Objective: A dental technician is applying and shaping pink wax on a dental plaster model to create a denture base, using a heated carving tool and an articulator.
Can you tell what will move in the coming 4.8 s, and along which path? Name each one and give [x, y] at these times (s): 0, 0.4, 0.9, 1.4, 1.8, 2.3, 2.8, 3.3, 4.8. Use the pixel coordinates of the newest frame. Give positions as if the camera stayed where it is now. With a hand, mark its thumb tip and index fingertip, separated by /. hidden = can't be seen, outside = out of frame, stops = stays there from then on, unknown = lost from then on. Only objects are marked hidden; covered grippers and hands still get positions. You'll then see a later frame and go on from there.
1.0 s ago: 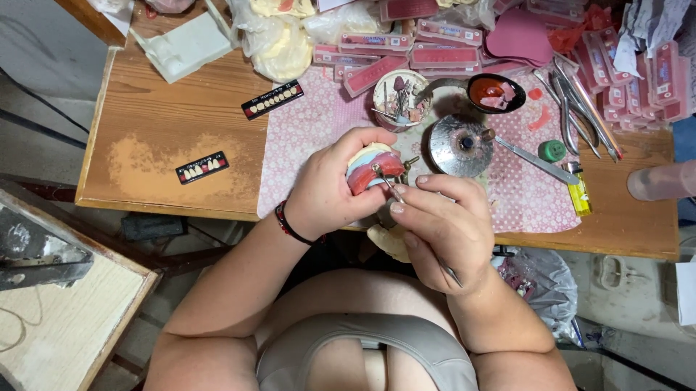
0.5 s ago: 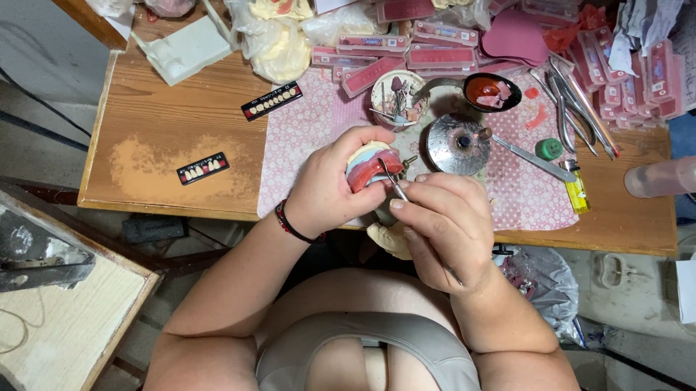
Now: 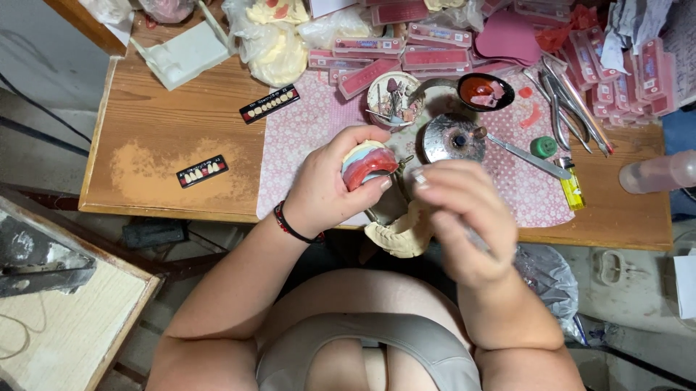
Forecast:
articulator with plaster dental models and pink wax: [375, 181] [375, 183] [379, 181] [377, 178] [376, 180] [376, 190] [377, 197] stops
metal wax carving tool: [455, 217] [575, 138] [598, 151] [515, 174] stops
small artificial tooth: hidden hidden hidden hidden hidden hidden hidden [403, 178] [387, 194]
left hand: [386, 184]/[384, 134] [379, 179]/[380, 139] [378, 172]/[388, 137] [375, 172]/[394, 135] [376, 174]/[394, 140] [372, 183]/[394, 147] [376, 187]/[400, 147] [378, 188]/[402, 153] [374, 184]/[407, 156]
right hand: [437, 218]/[416, 190] [558, 129]/[561, 120] [563, 163]/[574, 121] [513, 177]/[507, 170] [489, 203]/[491, 189] [498, 188]/[499, 187] [417, 187]/[420, 173] [410, 184]/[410, 177] [387, 194]/[388, 202]

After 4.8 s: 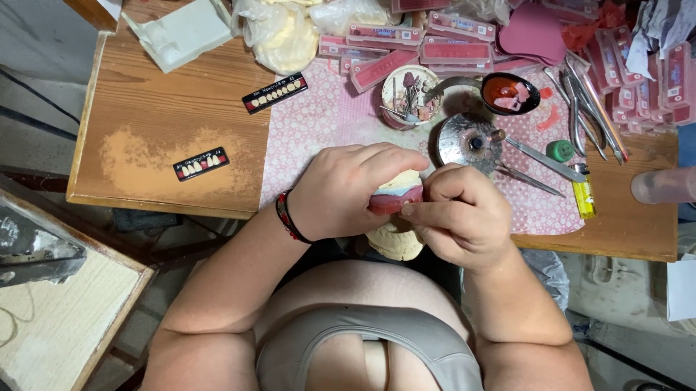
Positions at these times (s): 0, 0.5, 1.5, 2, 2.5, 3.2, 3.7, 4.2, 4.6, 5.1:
articulator with plaster dental models and pink wax: [395, 206] [394, 207] [396, 209] [395, 208] [395, 209] [394, 208] [399, 210] [401, 224] [401, 232] [397, 231]
small artificial tooth: [406, 203] [405, 204] [408, 208] [408, 208] [407, 209] [406, 209] [409, 207] [410, 228] [410, 235] [407, 233]
left hand: [389, 190]/[430, 164] [393, 194]/[428, 165] [398, 198]/[435, 169] [396, 200]/[433, 170] [396, 202]/[434, 170] [395, 202]/[433, 171] [411, 233]/[429, 164] [403, 248]/[437, 186] [400, 252]/[437, 200] [384, 296]/[434, 198]
right hand: [405, 204]/[406, 212] [408, 207]/[408, 213] [400, 209]/[410, 217] [401, 214]/[410, 219] [404, 212]/[411, 221] [405, 207]/[413, 222] [413, 208]/[431, 211] [401, 252]/[426, 196] [408, 259]/[418, 213] [412, 260]/[421, 213]

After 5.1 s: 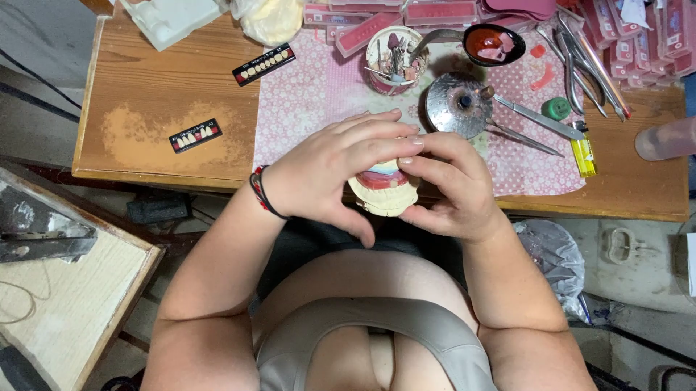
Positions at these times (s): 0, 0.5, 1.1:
left hand: [373, 248]/[417, 145] [397, 205]/[413, 144] [380, 239]/[411, 146]
right hand: [399, 210]/[406, 162] [392, 206]/[408, 159] [395, 206]/[407, 190]

